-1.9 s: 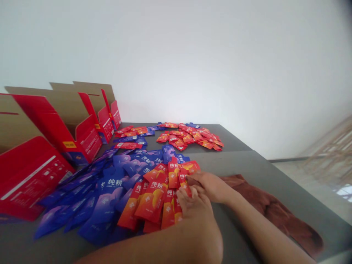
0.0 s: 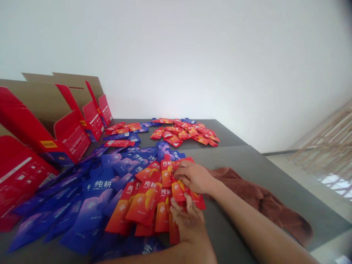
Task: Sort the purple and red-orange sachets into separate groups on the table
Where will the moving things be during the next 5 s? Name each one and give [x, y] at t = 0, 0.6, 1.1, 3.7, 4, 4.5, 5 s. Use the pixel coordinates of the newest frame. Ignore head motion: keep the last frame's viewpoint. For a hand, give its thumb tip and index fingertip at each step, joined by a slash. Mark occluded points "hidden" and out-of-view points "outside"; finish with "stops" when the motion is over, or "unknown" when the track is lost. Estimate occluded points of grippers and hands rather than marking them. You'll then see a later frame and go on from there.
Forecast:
brown cloth: [256, 198] [244, 188] [238, 161] [236, 186] [232, 188] [228, 188] [229, 187]
red-orange sachet: [178, 189] [168, 188] stops
red-orange sachet: hidden [202, 140] [200, 139] [187, 188] hidden hidden hidden
right hand: [181, 178]/[176, 181] [221, 151]/[224, 154] [203, 143]/[203, 140] [187, 177]/[182, 178] [190, 192]/[184, 195] [190, 196]/[183, 198] [192, 191]/[184, 194]

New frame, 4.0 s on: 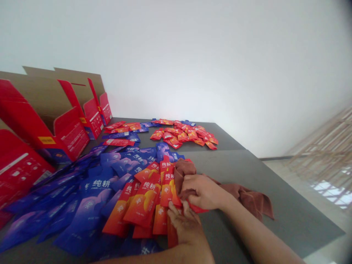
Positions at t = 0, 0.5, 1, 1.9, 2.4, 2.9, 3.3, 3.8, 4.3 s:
brown cloth: [231, 192] [227, 191] [228, 191] [227, 191] [238, 171] [231, 182] [231, 182] [227, 189] [227, 189]
red-orange sachet: hidden hidden hidden hidden [210, 145] [203, 154] [196, 163] [184, 186] [189, 204]
right hand: [188, 195]/[183, 198] [189, 199]/[182, 201] [191, 194]/[182, 197] [190, 194]/[183, 198] [241, 134]/[237, 135] unknown

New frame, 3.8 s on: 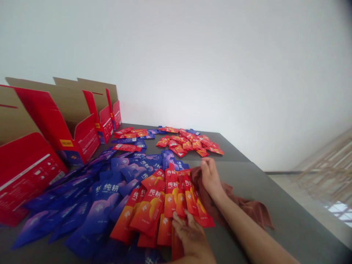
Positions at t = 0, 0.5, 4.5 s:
brown cloth: [234, 202] [233, 202] [225, 189]
red-orange sachet: [190, 195] [196, 214] hidden
right hand: [193, 170]/[188, 167] [202, 209]/[194, 203] [183, 194]/[178, 196]

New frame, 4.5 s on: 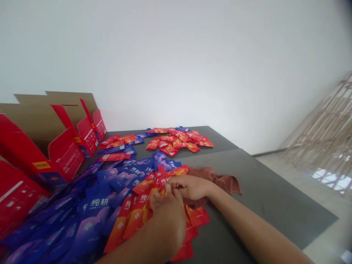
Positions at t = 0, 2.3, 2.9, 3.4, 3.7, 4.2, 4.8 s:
brown cloth: [216, 180] [208, 180] [210, 181] [221, 180] [242, 183] [237, 181] [237, 181]
red-orange sachet: hidden hidden hidden hidden [169, 152] [167, 151] [178, 179]
right hand: [176, 194]/[171, 197] [172, 184]/[167, 187] [175, 186]/[169, 188] [186, 172]/[182, 175] [205, 164]/[205, 165] [168, 156]/[171, 152] [191, 174]/[184, 167]

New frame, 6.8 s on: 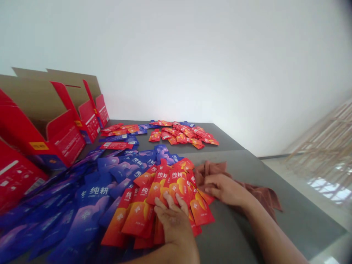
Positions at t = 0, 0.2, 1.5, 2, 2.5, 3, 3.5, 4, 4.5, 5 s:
brown cloth: [242, 188] [239, 191] [244, 195] [227, 172] [227, 172] [227, 172] [243, 177] [233, 189] [228, 185] [229, 187]
red-orange sachet: hidden hidden hidden [196, 143] [195, 146] [194, 151] stops
right hand: [205, 187]/[208, 191] [196, 195]/[199, 198] [195, 186]/[205, 195] [217, 147]/[221, 149] unknown

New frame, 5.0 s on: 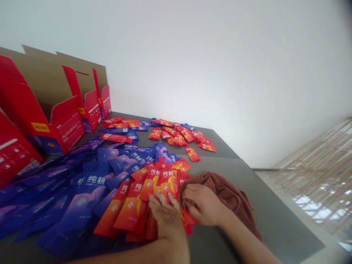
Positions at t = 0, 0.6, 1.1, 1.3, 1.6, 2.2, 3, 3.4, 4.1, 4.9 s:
brown cloth: [223, 192] [233, 194] [213, 186] [213, 186] [213, 186] [228, 188] [206, 185] [221, 183] [212, 188] [226, 189]
red-orange sachet: [192, 153] [192, 153] [192, 152] [193, 154] [183, 180] [190, 206] [196, 221] stops
right hand: [190, 205]/[186, 208] [195, 181]/[198, 190] [189, 158]/[194, 158] [194, 159]/[199, 161] [184, 183]/[191, 183] [187, 186]/[180, 183] [185, 160]/[178, 152] [181, 174]/[176, 157] [198, 157]/[197, 144] [188, 179]/[185, 170]

